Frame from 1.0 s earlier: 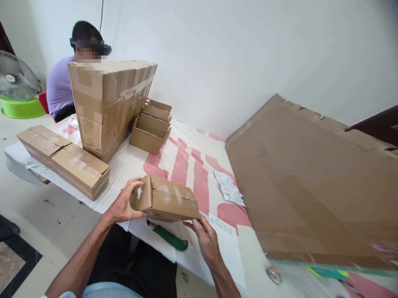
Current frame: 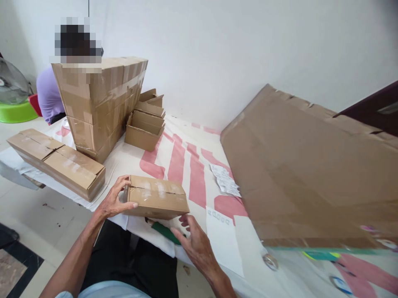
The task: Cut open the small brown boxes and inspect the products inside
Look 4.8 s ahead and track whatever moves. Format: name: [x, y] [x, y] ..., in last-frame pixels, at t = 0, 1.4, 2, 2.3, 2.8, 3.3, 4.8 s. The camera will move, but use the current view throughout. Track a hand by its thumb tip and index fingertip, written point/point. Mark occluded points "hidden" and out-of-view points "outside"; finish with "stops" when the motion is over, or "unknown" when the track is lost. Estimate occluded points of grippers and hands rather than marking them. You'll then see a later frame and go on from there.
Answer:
green utility knife: [165, 233] [149, 179] [206, 189] [216, 199] [193, 231] stops
left hand: [137, 205]/[133, 187] [137, 202]/[135, 181] [139, 199]/[136, 178] [139, 198]/[138, 171] [139, 203]/[139, 169] [130, 191]/[132, 168] [138, 214]/[133, 171]
right hand: [174, 226]/[177, 220] [150, 179]/[157, 181] [207, 190]/[209, 192] [220, 207]/[211, 202] [195, 208]/[190, 200] [179, 206]/[178, 205] [154, 202]/[148, 188]

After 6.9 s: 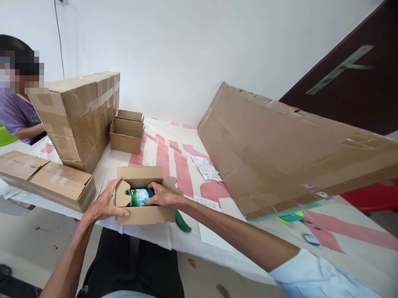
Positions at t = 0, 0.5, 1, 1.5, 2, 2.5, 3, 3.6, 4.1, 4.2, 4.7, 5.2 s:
small brown cardboard box: [144, 199] [145, 200] [143, 198] [144, 198] [147, 203] [152, 211] stops
green canister with label: [142, 197] [144, 197] [142, 194] [140, 190] [157, 177] [151, 164] [135, 145] [133, 152] [135, 148] [137, 141] [147, 124] [149, 124]
left hand: [129, 214]/[123, 177] [129, 214]/[123, 177] [129, 212]/[123, 176] [132, 214]/[125, 176] [132, 211]/[123, 177] [147, 188]/[133, 148] [130, 154]/[129, 143] [130, 158]/[131, 153] [131, 155]/[131, 146] [133, 152]/[132, 138] [141, 141]/[138, 113] [144, 142]/[141, 114]
right hand: [144, 204]/[146, 190] [146, 203]/[148, 183] [149, 196]/[143, 184] [136, 201]/[135, 182] [162, 174]/[160, 155] [174, 148]/[172, 122] [147, 149]/[142, 138] [142, 154]/[136, 148] unknown

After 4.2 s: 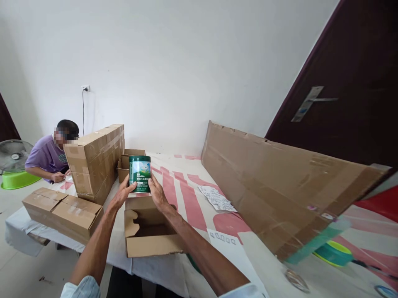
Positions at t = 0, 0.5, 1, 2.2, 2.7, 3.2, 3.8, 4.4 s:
small brown cardboard box: [152, 230] [152, 230] [152, 230] [157, 227] [158, 227] [158, 228] [153, 226] [146, 200]
green canister with label: [140, 174] [144, 162] [144, 161] [136, 183] [139, 177] [141, 171] stops
left hand: [137, 182]/[137, 172] [140, 173]/[138, 154] [142, 174]/[140, 155] [141, 196]/[133, 182] unknown
right hand: [149, 177]/[145, 169] [154, 166]/[152, 154] [155, 167]/[154, 154] [173, 214]/[170, 215] [177, 213]/[177, 218] [177, 213]/[179, 219] [177, 213]/[176, 221] [166, 197]/[168, 203]

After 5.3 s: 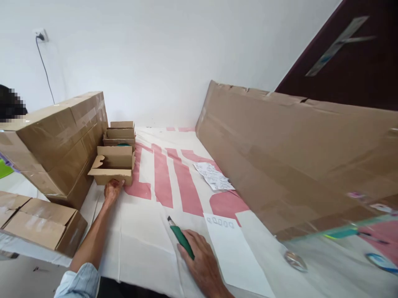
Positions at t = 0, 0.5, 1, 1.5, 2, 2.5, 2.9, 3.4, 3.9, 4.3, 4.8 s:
small brown cardboard box: [114, 166] [116, 157] [121, 148] [122, 159] stops
green utility knife: [181, 238] [183, 236] [181, 234] [189, 244] [189, 244] [191, 244] [192, 246] [192, 246] [189, 259] [185, 275] outside
small brown cardboard box: [45, 226] [45, 226] [45, 226] [45, 226] [67, 238] [107, 237] [137, 238] [132, 243] [113, 255] [120, 253] [120, 251]
left hand: [123, 180]/[120, 184] [124, 171]/[120, 169] [136, 161]/[133, 159] [102, 281]/[116, 227] [87, 244]/[94, 213] [75, 264]/[67, 209] [118, 276]/[105, 219] [122, 280]/[106, 225] [137, 278]/[116, 225] [142, 278]/[118, 225] [142, 278]/[119, 223]
right hand: [181, 243]/[181, 232] [182, 242]/[180, 230] [181, 239]/[180, 230] [189, 250]/[187, 238] [189, 250]/[187, 238] [190, 251]/[191, 239] [189, 251]/[191, 240] [187, 250]/[189, 242] [119, 255]/[111, 254] [122, 241]/[120, 242] [123, 247]/[126, 254]

